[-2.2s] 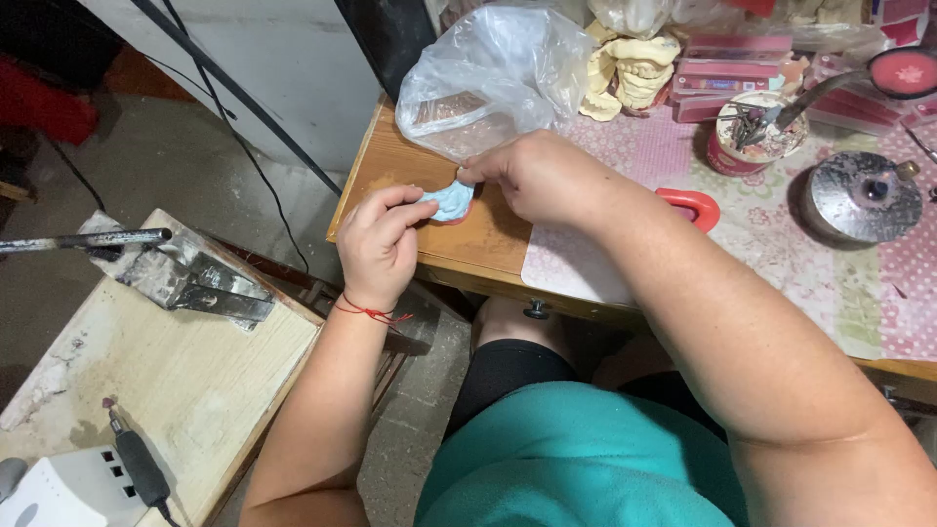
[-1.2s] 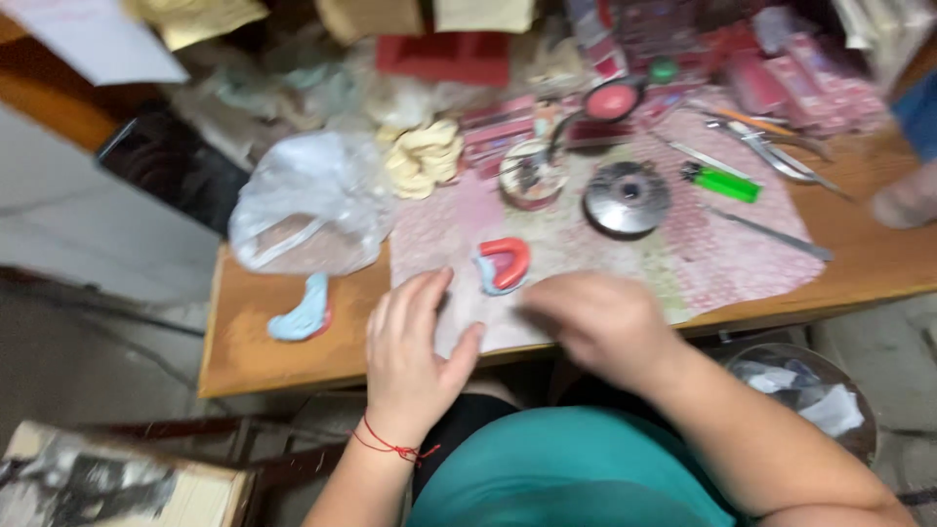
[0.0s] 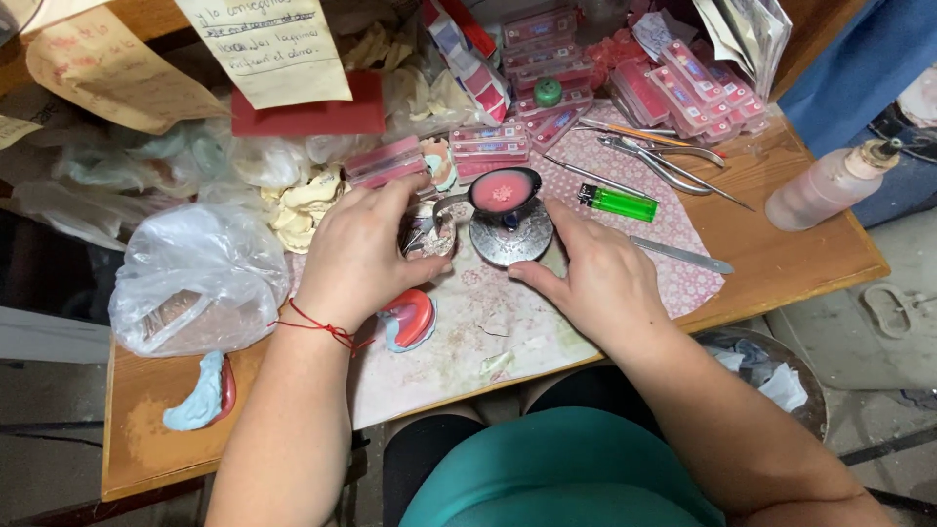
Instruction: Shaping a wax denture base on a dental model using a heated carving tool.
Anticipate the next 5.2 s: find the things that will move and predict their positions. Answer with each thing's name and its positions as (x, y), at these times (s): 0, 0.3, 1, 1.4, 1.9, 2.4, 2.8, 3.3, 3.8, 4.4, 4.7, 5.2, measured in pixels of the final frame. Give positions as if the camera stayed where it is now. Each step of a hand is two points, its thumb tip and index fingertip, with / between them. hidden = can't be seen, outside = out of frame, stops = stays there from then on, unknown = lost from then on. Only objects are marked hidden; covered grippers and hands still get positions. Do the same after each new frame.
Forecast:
dental model with red wax rim: (408, 319) (408, 319) (408, 319) (408, 319) (408, 319) (408, 319) (408, 319) (408, 319) (408, 319) (408, 319) (415, 315) (447, 373)
metal wax carving tool: (596, 176) (596, 176) (596, 176) (596, 176) (596, 176) (596, 176) (596, 176) (596, 176) (596, 176) (596, 176) (594, 218) (587, 333)
left hand: (439, 266)/(427, 179) (444, 267)/(431, 179) (448, 268)/(429, 179) (448, 271)/(427, 173) (431, 214)/(416, 224) (387, 196)/(404, 192) (407, 196)/(406, 201) (409, 193)/(406, 201) (403, 190)/(398, 200) (453, 351)/(363, 280) (452, 336)/(378, 272) (445, 424)/(418, 343)
right hand: (513, 270)/(546, 200) (516, 263)/(550, 196) (525, 264)/(553, 199) (527, 265)/(560, 194) (649, 250)/(642, 244) (644, 107)/(637, 100) (637, 45)/(637, 41) (534, 153)/(532, 133) (585, 112)/(582, 104) (633, 193)/(623, 181) (659, 180)/(632, 186) (536, 388)/(555, 338)

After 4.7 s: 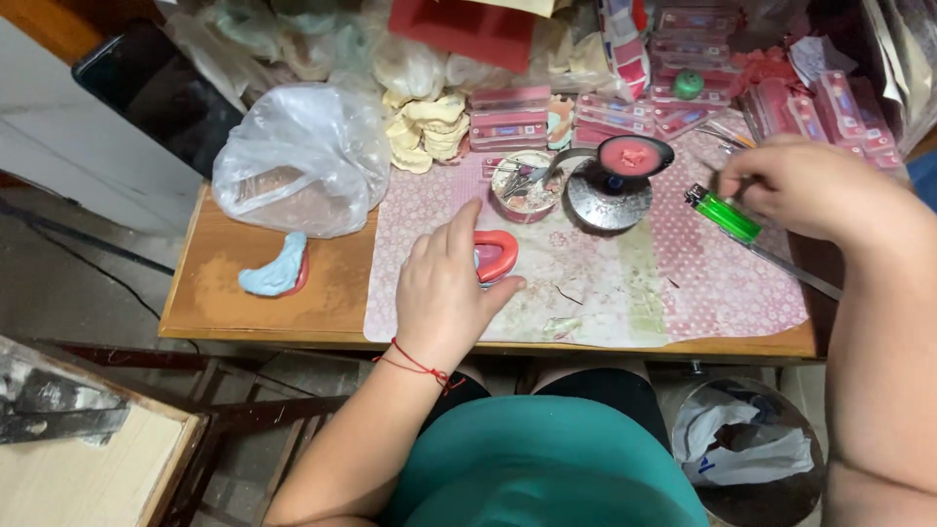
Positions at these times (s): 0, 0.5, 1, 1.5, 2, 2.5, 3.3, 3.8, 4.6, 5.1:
dental model with red wax rim: (493, 256) (540, 307) (579, 305) (386, 216) (579, 239) (568, 261) (575, 255) (584, 236) stops
metal wax carving tool: (697, 213) (677, 315) (655, 296) (732, 262) (711, 214) (692, 208) (714, 210) (714, 205) (711, 208) (720, 212)
left hand: (522, 287)/(475, 205) (532, 350)/(519, 272) (551, 357)/(574, 273) (401, 247)/(361, 192) (569, 272)/(604, 230) (559, 281)/(580, 253) (558, 278)/(581, 250) (575, 260)/(602, 216) (569, 258)/(608, 215) (579, 255)/(613, 213)
right hand: (761, 195)/(729, 196) (614, 346)/(653, 303) (580, 321)/(625, 312) (705, 246)/(674, 233) (700, 200)/(676, 196) (691, 208)/(679, 202) (696, 215)/(688, 203) (707, 204)/(696, 192) (720, 204)/(694, 194) (722, 203)/(698, 195)

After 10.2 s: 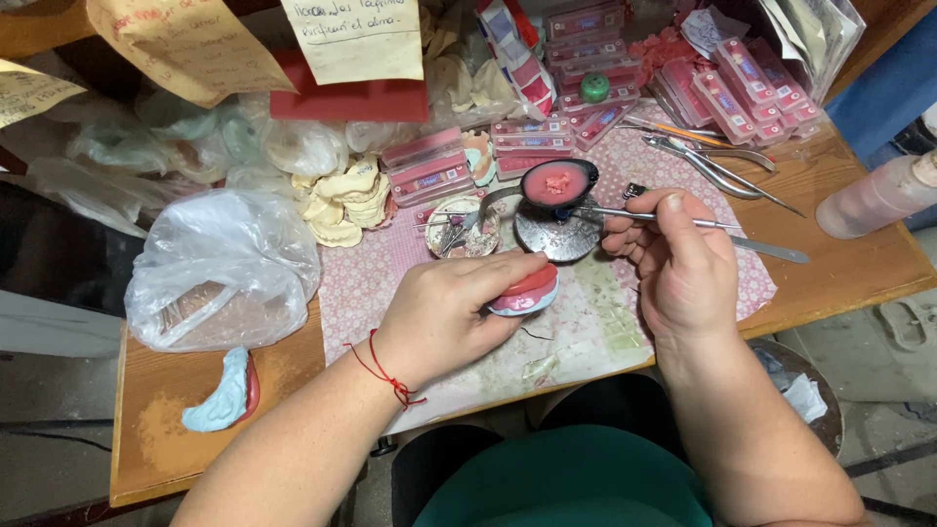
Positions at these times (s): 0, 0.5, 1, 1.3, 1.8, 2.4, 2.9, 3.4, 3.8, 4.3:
metal wax carving tool: (651, 218) (652, 217) (649, 218) (649, 216) (649, 216) (648, 205) (646, 207) (644, 207) (646, 208) (620, 274)
right hand: (671, 200)/(636, 205) (670, 201)/(636, 204) (667, 201)/(633, 202) (667, 201)/(633, 202) (670, 200)/(633, 203) (671, 191)/(635, 193) (668, 195)/(635, 193) (667, 195)/(636, 195) (665, 197)/(635, 195) (643, 269)/(607, 271)

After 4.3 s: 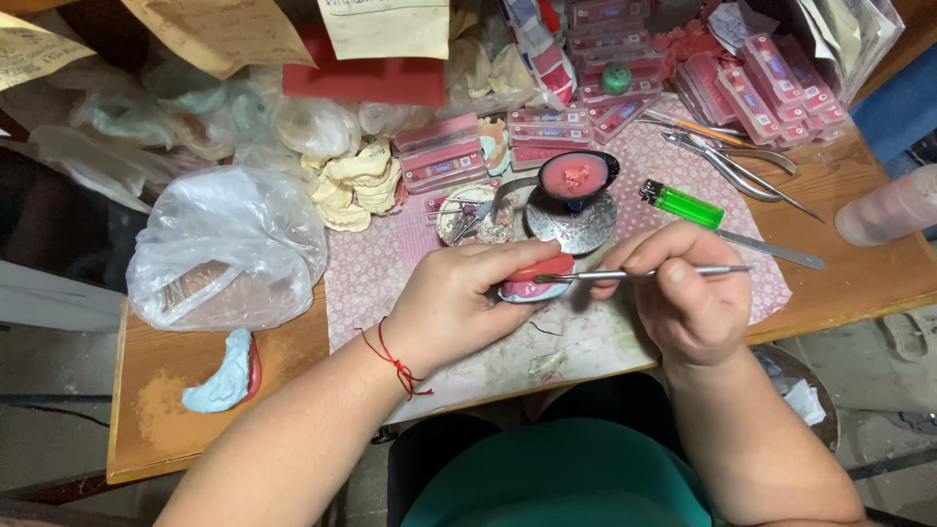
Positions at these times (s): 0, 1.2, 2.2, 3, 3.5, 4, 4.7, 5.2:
metal wax carving tool: (641, 274) (674, 206) (673, 212) (656, 266) (672, 255) (677, 204) (672, 210) (671, 214)
left hand: (543, 296)/(560, 247) (537, 297)/(552, 251) (538, 296)/(551, 250) (542, 298)/(554, 253) (542, 299)/(551, 250) (535, 300)/(539, 261) (523, 294)/(550, 265) (521, 292)/(547, 262)
right hand: (667, 270)/(627, 270) (693, 188)/(656, 192) (696, 202)/(661, 200) (677, 261)/(647, 264) (699, 246)/(671, 249) (703, 189)/(662, 190) (694, 196)/(648, 195) (693, 198)/(649, 196)

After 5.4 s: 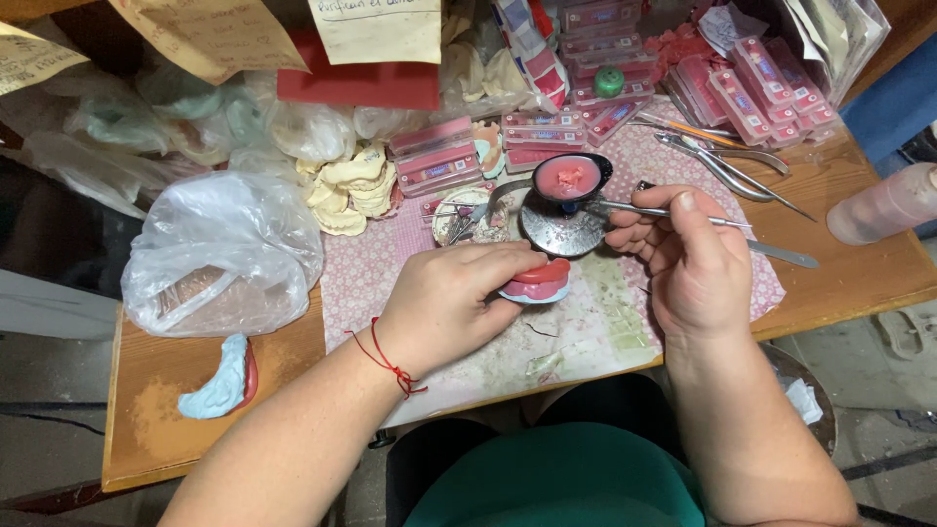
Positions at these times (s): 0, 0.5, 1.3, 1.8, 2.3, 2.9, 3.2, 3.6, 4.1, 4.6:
metal wax carving tool: (663, 214) (664, 214) (665, 213) (683, 215) (662, 210) (661, 211) (666, 218) (635, 281) (643, 275) (644, 265)
right hand: (685, 199)/(641, 197) (686, 201)/(643, 198) (684, 199)/(643, 198) (701, 198)/(666, 204) (688, 198)/(649, 195) (686, 200)/(650, 196) (700, 212)/(654, 204) (640, 285)/(607, 276) (657, 278)/(623, 274) (672, 262)/(636, 261)

